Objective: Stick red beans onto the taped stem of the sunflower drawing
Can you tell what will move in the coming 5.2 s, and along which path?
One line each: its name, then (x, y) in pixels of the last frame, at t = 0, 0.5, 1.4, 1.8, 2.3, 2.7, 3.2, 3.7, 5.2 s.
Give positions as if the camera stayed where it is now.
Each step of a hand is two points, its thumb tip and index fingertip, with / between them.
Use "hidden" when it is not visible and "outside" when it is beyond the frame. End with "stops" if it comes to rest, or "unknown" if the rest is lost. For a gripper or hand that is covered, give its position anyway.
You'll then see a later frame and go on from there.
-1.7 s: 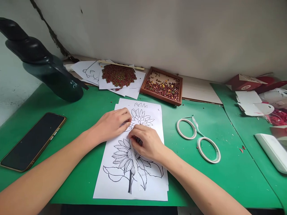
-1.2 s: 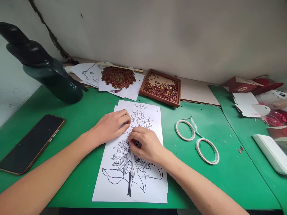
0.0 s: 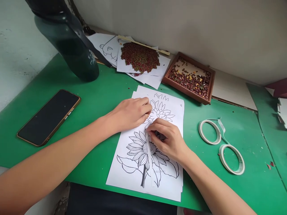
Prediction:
right hand: (153, 131)/(146, 133) (152, 131)/(146, 133) (154, 131)/(148, 132) (151, 131)/(145, 133) (151, 131)/(145, 133) (152, 131)/(145, 134) (152, 130)/(147, 131) (150, 129)/(148, 130) (163, 150)/(161, 154)

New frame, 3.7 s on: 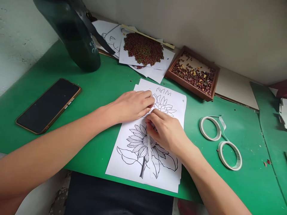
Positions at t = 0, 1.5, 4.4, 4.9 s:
white tape backing strip: (148, 142) (151, 146) outside hidden
left hand: (149, 107)/(149, 108) (148, 108)/(149, 108) (153, 108)/(150, 109) (145, 94)/(138, 99)
right hand: (151, 122)/(149, 124) (164, 143)/(162, 146) outside outside

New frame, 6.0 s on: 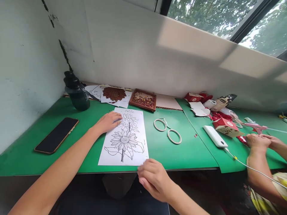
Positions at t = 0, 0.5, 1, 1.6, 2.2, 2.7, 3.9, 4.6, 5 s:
left hand: (121, 121)/(122, 119) (120, 121)/(122, 119) (120, 119)/(123, 118) (69, 131)/(62, 124) (75, 125)/(63, 116) (74, 126)/(67, 118) (124, 110)/(123, 109) (116, 109)/(120, 108) (117, 111)/(121, 110)
right hand: (141, 180)/(136, 182) (104, 209)/(104, 190) (125, 199)/(115, 196) (151, 128)/(146, 131) (152, 130)/(148, 131) (151, 130)/(148, 132) (150, 123)/(147, 121) (152, 106)/(151, 106) (153, 105)/(150, 105)

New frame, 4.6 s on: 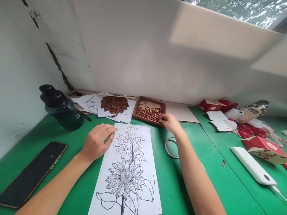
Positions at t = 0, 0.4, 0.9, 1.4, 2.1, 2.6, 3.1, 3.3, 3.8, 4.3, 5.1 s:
small red bean: hidden hidden hidden hidden hidden (154, 112) (155, 110) (153, 110) (131, 148) (127, 152) (120, 158)
left hand: (112, 133)/(118, 130) (114, 135)/(120, 134) (114, 136)/(120, 135) (114, 136)/(122, 135) (114, 137)/(122, 136) (114, 137)/(121, 135) (115, 137)/(122, 136) (115, 137)/(122, 136) (120, 143)/(126, 142) (121, 143)/(125, 144) (122, 145)/(125, 145)
right hand: (160, 120)/(158, 119) (161, 118)/(157, 117) (155, 116)/(154, 115) (157, 116)/(153, 114) (153, 114)/(153, 116) (156, 113)/(152, 111) (155, 111)/(156, 108) (151, 112)/(154, 106) (131, 148)/(132, 150) (131, 152)/(125, 154) (124, 157)/(118, 160)

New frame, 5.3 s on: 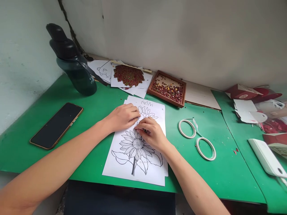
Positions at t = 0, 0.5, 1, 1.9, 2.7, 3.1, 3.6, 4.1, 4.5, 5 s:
right hand: (139, 128)/(134, 130) (140, 128)/(136, 130) (139, 129)/(136, 131) (172, 105)/(169, 106) (169, 92)/(166, 90) (168, 91)/(165, 90) (167, 93)/(164, 92) stops

